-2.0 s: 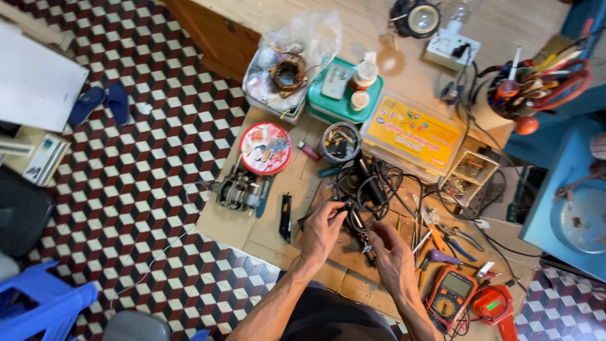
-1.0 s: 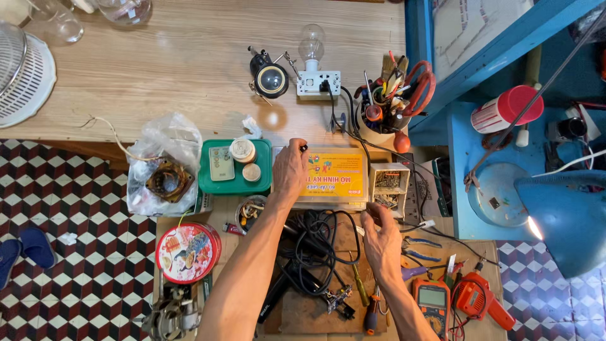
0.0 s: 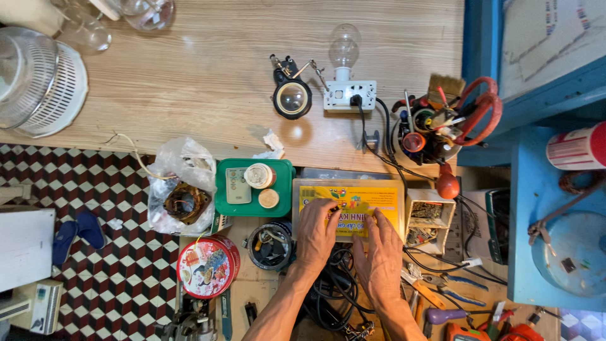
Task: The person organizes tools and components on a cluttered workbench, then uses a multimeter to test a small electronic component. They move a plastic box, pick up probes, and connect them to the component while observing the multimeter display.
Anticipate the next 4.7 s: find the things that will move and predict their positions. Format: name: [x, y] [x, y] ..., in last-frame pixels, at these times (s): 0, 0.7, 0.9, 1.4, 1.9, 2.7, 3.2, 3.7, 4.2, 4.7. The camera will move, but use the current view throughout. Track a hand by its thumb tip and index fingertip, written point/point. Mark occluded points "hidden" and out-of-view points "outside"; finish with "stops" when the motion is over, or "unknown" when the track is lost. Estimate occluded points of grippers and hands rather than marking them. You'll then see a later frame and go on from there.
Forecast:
small black plastic knob: [336, 207] [326, 130] stops
clear plastic box with yellow label: [348, 208] [355, 212] [354, 213] [352, 212] [349, 208] [352, 212] [342, 237] stops
crumpled white tissue: [271, 146] [271, 146] [271, 146] [274, 144] [298, 150] stops
left hand: [339, 213]/[334, 203] [326, 154]/[315, 137] [332, 169]/[320, 153] [321, 139]/[293, 132] [329, 154]/[313, 135] [337, 165]/[321, 143] [274, 317]/[275, 292] outside outside outside/[274, 334]
right hand: [356, 239]/[371, 216] [341, 240]/[354, 207] [341, 240]/[353, 209] [341, 240]/[353, 208] [339, 238]/[352, 206] [346, 241]/[357, 210] [425, 340]/[424, 319] outside outside outside

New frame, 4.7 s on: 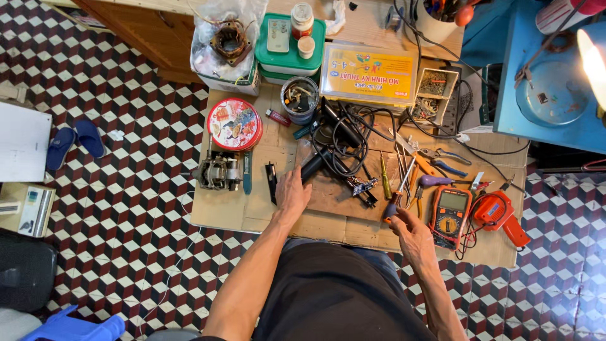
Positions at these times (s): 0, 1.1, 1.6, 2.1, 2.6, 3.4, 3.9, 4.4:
left hand: [309, 186]/[298, 167] [277, 192]/[260, 190] [273, 192]/[268, 189] [269, 196]/[270, 190] [259, 193]/[270, 189] [255, 195]/[269, 186] [282, 193]/[270, 186] [336, 195]/[331, 192]
right hand: [395, 219]/[397, 211] [380, 219]/[384, 211] [383, 228]/[388, 217] [372, 223]/[377, 213] [374, 225]/[380, 216] [371, 224]/[375, 215] [366, 223]/[371, 215] [388, 203]/[388, 198]

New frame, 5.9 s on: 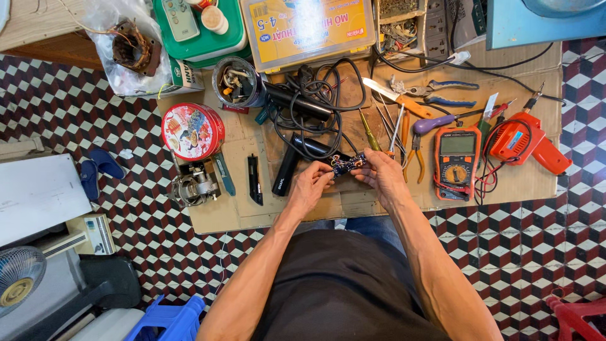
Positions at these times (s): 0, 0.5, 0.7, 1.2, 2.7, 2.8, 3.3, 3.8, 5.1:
small blue circuit board: [347, 165] [345, 161] [347, 161] [354, 157] stops
left hand: [333, 173]/[333, 170] [329, 165]/[329, 167] [339, 158]/[333, 167] [349, 160]/[337, 169] [347, 163]/[342, 165] [346, 162]/[341, 165] [347, 163]/[342, 166] [350, 161]/[342, 167] [345, 166]/[341, 166]

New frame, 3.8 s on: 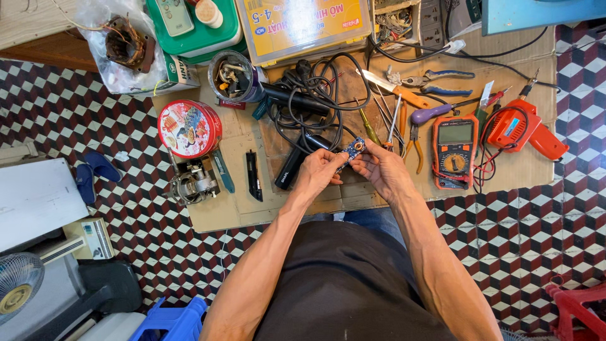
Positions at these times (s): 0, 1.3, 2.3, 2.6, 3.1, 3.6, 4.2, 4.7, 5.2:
black disassembled hair dryer with cord: [305, 147] [305, 147] [305, 147] [305, 147] [305, 147] [305, 147] [305, 147] [305, 148] [323, 157]
small blue circuit board: [353, 150] [351, 151] [351, 151] [353, 150] [353, 150] [347, 151] [343, 157] [331, 161] [324, 156]
left hand: [345, 154]/[338, 160] [341, 159]/[337, 160] [342, 156]/[337, 160] [347, 154]/[339, 161] [345, 156]/[337, 159] [341, 158]/[334, 158] [352, 164]/[344, 142] [338, 172]/[337, 154] [330, 165]/[324, 145]
right hand: [368, 140]/[360, 146] [369, 142]/[361, 146] [369, 142]/[360, 147] [371, 142]/[362, 147] [370, 142]/[362, 147] [367, 142]/[359, 147] [361, 147]/[356, 149] [349, 138]/[346, 145] [353, 142]/[353, 143]

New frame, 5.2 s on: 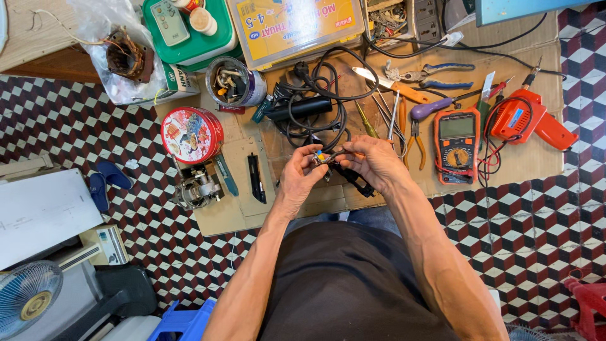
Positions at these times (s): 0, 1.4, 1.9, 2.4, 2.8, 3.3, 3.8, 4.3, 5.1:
black disassembled hair dryer with cord: [317, 159] [370, 148] [370, 136] [385, 116] [378, 125] [365, 130] [370, 133] [356, 131] [327, 165]
small blue circuit board: [321, 158] [406, 109] [395, 92] [405, 84] [400, 89] [395, 98] [395, 101] [386, 109] [366, 134]
left hand: [326, 167]/[321, 147] [399, 119]/[398, 99] [384, 101]/[387, 88] [397, 114]/[378, 98] [392, 117]/[376, 112] [368, 105]/[360, 105] [387, 126]/[360, 118] [371, 131]/[359, 131] [342, 126]/[345, 144]
right hand: [349, 143]/[349, 144] [438, 109]/[433, 101] [407, 94]/[416, 81] [406, 93]/[404, 91] [405, 97]/[399, 100] [409, 99]/[402, 105] [399, 106]/[396, 115] [403, 104]/[407, 112] [383, 115]/[381, 121]

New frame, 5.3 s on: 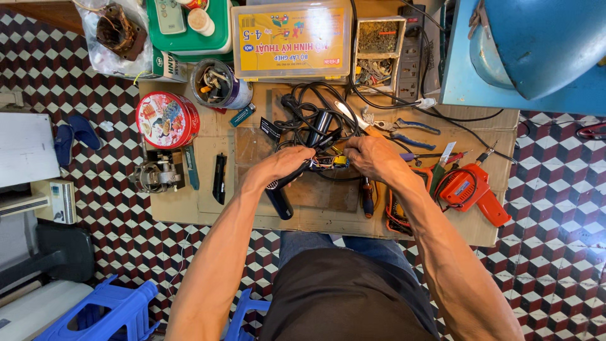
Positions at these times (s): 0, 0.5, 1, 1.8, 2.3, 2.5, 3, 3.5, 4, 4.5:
long black plastic handle cover: [220, 179] [220, 179] [220, 179] [220, 179] [220, 179] [220, 179] [216, 187] [216, 194] [200, 197] [201, 197]
black disassembled hair dryer with cord: [289, 176] [288, 182] [295, 167] [288, 144] stops
small blue circuit board: [331, 162] [333, 166] [336, 174] [329, 151] stops
left hand: [311, 150]/[311, 163] [325, 167]/[311, 164] [327, 165]/[318, 164] [233, 152]/[241, 144] [232, 188]/[236, 179] [234, 212]/[232, 201] [226, 198]/[211, 191] [223, 202]/[225, 196] [206, 208]/[214, 198] [203, 209]/[213, 200]
right hand: [350, 150]/[349, 152] [346, 155]/[349, 155] [353, 167]/[355, 167] [365, 155]/[370, 150] [337, 174]/[345, 157] [337, 209]/[345, 195] [333, 232]/[341, 213] [329, 236]/[337, 216] [317, 239]/[325, 219] [316, 240]/[324, 221]

